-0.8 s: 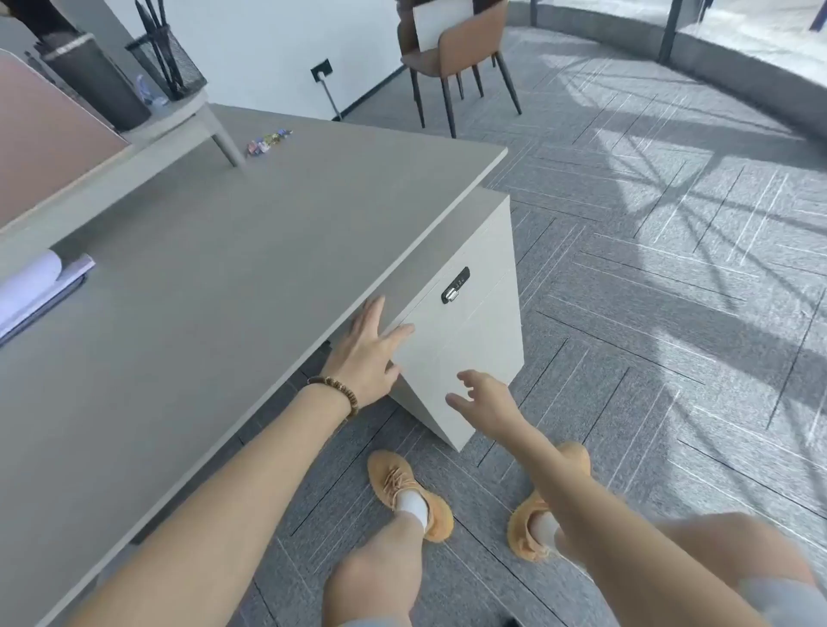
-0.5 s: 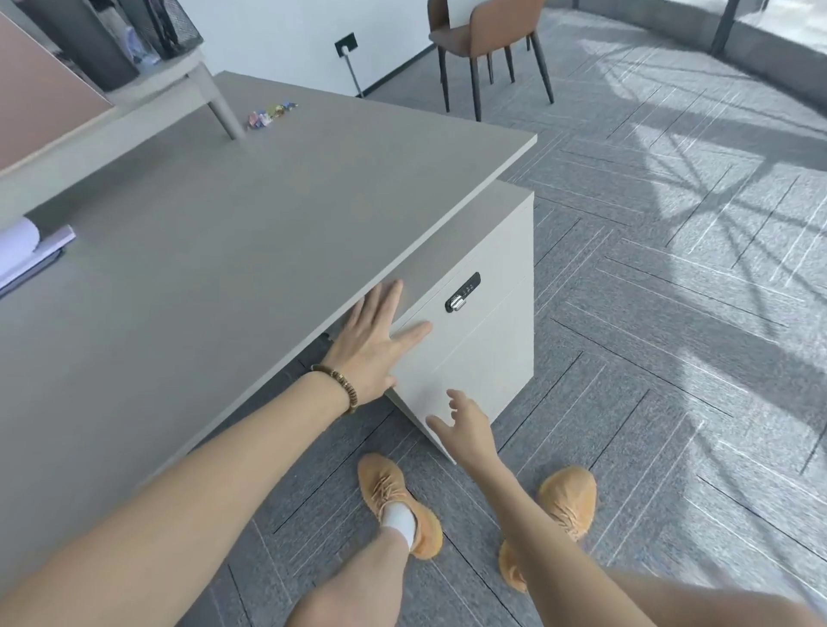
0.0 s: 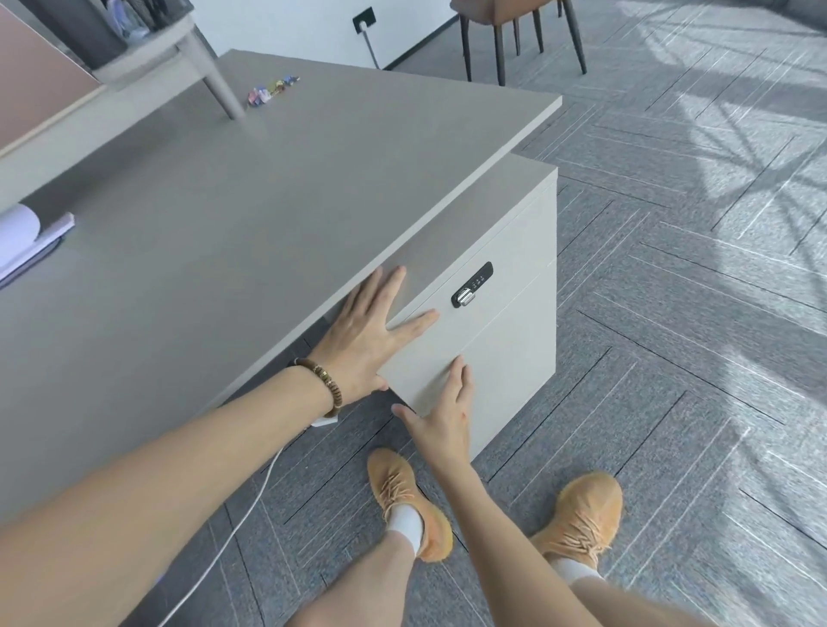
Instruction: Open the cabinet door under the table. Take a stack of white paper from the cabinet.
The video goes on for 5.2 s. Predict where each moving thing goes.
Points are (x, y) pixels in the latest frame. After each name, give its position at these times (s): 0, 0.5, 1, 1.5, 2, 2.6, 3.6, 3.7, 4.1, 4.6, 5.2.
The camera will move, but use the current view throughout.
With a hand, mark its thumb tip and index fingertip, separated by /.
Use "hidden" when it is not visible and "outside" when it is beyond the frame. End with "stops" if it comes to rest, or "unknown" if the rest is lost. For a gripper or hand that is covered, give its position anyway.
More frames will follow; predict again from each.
gray cabinet door: (504, 349) (509, 353) (537, 367) (585, 394) (611, 385) (624, 370) (663, 341) stops
stack of white paper: hidden hidden hidden (469, 378) (469, 378) (469, 378) (469, 378) (469, 378) (469, 378) (461, 367) (497, 396)
left hand: (382, 381)/(431, 306) (384, 378)/(434, 305) (391, 388)/(435, 290) (399, 396)/(432, 288) (405, 391)/(430, 288) (412, 384)/(432, 287) (501, 399)/(486, 359) (498, 401)/(475, 367) (492, 410)/(462, 403) (488, 408)/(447, 407) (518, 446)/(476, 436)
right hand: (393, 406)/(462, 360) (404, 413)/(467, 351) (462, 456)/(510, 370) (616, 488)/(610, 396) (681, 399)/(665, 360) (689, 376)/(669, 334) (555, 396)/(577, 363) (543, 400)/(563, 370) (513, 392)/(530, 376) (497, 387)/(511, 366) (543, 411)/(550, 405)

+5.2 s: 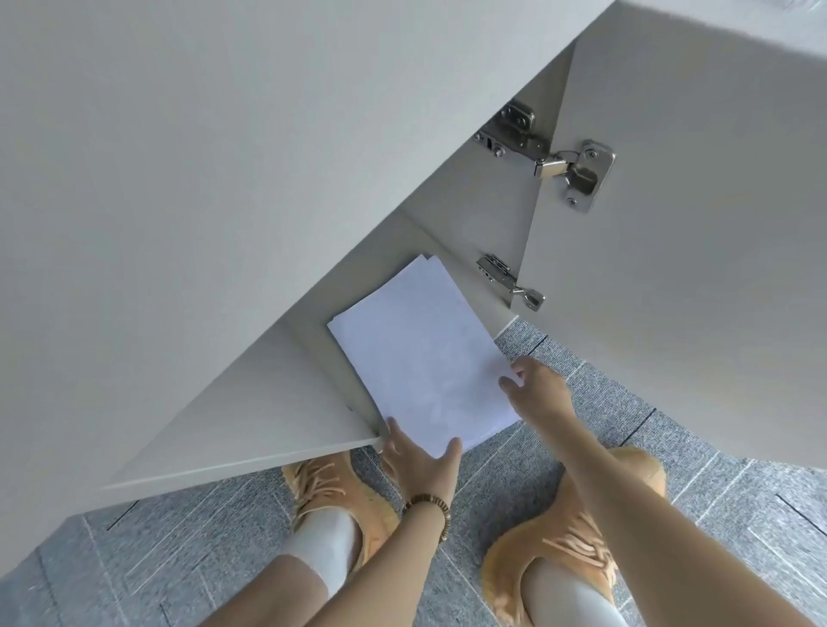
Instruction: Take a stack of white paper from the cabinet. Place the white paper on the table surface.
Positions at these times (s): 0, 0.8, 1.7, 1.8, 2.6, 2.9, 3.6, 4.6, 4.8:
stack of white paper: (429, 354) (465, 420) hidden hidden hidden hidden hidden hidden hidden
left hand: (458, 439)/(391, 417) (451, 484)/(427, 468) unknown
right hand: (502, 377)/(513, 364) (546, 436)/(547, 423) unknown

